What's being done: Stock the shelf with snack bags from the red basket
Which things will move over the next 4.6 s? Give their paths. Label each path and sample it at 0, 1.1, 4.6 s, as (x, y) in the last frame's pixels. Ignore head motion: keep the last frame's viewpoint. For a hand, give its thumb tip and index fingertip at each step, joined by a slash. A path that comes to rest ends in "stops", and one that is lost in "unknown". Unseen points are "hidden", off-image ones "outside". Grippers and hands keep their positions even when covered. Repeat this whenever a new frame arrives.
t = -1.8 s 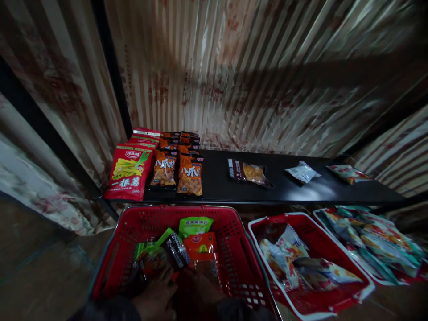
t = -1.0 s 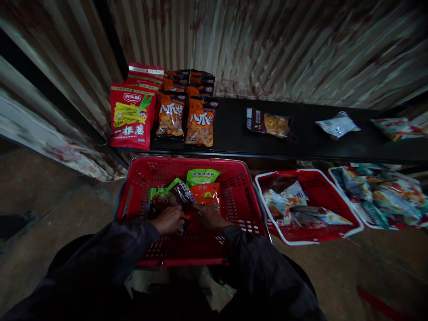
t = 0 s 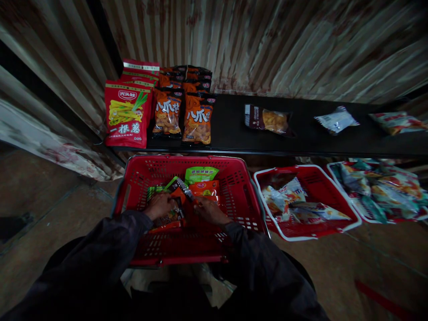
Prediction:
brown potato slice snack bag with checkered top: (175, 202) (182, 216) (183, 208)
left hand: (172, 201)/(172, 205) (174, 213)/(175, 213) (174, 196)/(177, 199)
right hand: (196, 207)/(192, 198) (197, 211)/(191, 202) (199, 199)/(201, 204)

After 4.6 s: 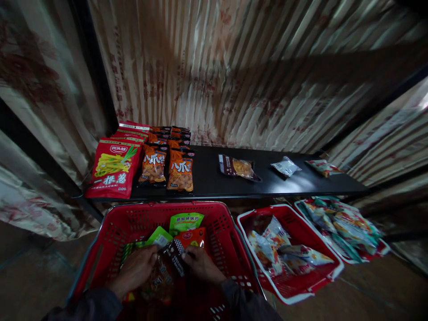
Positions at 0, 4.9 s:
brown potato slice snack bag with checkered top: (164, 271) (162, 253)
left hand: (154, 254)/(158, 259) (150, 248)/(152, 250)
right hand: (183, 255)/(185, 262) (196, 245)/(193, 241)

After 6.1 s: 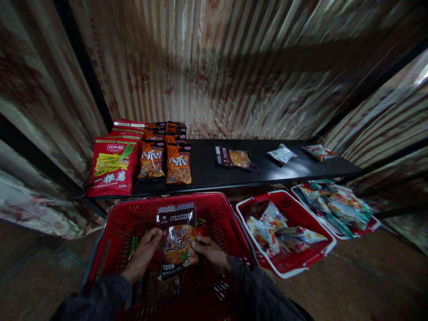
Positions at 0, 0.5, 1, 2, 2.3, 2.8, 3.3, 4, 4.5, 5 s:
brown potato slice snack bag with checkered top: (178, 238) (176, 240) (175, 230) (177, 237) (181, 243) (179, 247) (182, 249) (185, 247) (183, 256) (181, 246)
left hand: (164, 232)/(164, 234) (166, 236)/(166, 238) (166, 231)/(164, 235) (166, 243)/(165, 248) (170, 243)/(171, 243) (166, 238)/(168, 243) (169, 239)/(170, 244) (171, 241)/(170, 240) (171, 242)/(169, 245) (173, 247)/(170, 247)
right hand: (193, 245)/(184, 241) (194, 242)/(187, 235) (194, 242)/(191, 230) (192, 239)/(188, 233) (194, 237)/(190, 235) (194, 235)/(190, 241) (198, 234)/(191, 239) (202, 234)/(197, 240) (200, 228)/(197, 228) (201, 239)/(197, 239)

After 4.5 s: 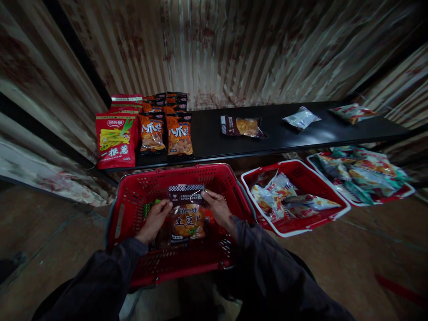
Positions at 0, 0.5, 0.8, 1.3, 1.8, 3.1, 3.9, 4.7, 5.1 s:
brown potato slice snack bag with checkered top: (187, 215) (186, 208) (182, 201) (183, 202) (182, 204) (191, 203) (175, 208) (180, 221) (187, 220)
left hand: (175, 204)/(174, 207) (177, 208)/(176, 209) (175, 205)/(172, 206) (182, 220)/(179, 204) (180, 224)/(179, 211) (185, 220)/(179, 203) (170, 208)/(178, 205) (166, 197)/(168, 198) (173, 202)/(176, 202)
right hand: (202, 193)/(200, 194) (204, 203)/(201, 204) (200, 216)/(202, 213) (199, 214)/(202, 213) (201, 208)/(200, 210) (199, 210)/(201, 206) (196, 210)/(192, 208) (198, 207)/(194, 204) (201, 201)/(202, 200)

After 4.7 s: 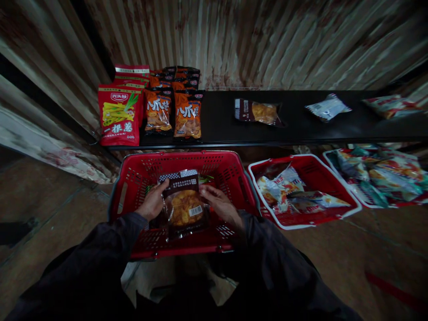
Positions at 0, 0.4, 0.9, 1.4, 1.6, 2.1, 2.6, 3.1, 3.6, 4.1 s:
brown potato slice snack bag with checkered top: (183, 204) (190, 204) (198, 190) (190, 186) (191, 186) (186, 192) (185, 188) (192, 188) (200, 194) (201, 192)
left hand: (170, 180)/(172, 181) (177, 186)/(180, 186) (189, 204)/(189, 197) (188, 205)/(187, 195) (188, 209)/(188, 197) (186, 201)/(186, 192) (188, 202)/(184, 188) (187, 204)/(186, 188) (191, 214)/(194, 195) (187, 200)/(190, 198)
right hand: (202, 192)/(198, 189) (206, 187)/(206, 187) (216, 180)/(217, 182) (201, 203)/(202, 195) (201, 205)/(201, 194) (201, 210)/(198, 199) (200, 199)/(199, 187) (200, 200)/(195, 186) (202, 202)/(194, 190) (210, 192)/(202, 186)

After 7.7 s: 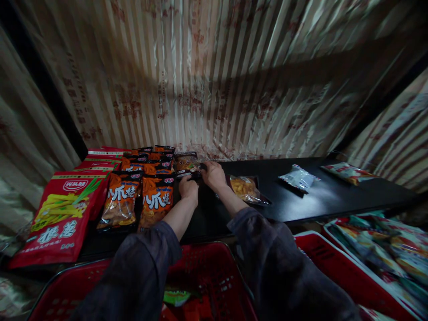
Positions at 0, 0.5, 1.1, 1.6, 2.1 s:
brown potato slice snack bag with checkered top: (245, 189) (235, 202) hidden hidden outside
right hand: (205, 171)/(204, 163) (242, 194)/(245, 193) outside/(222, 315) outside outside

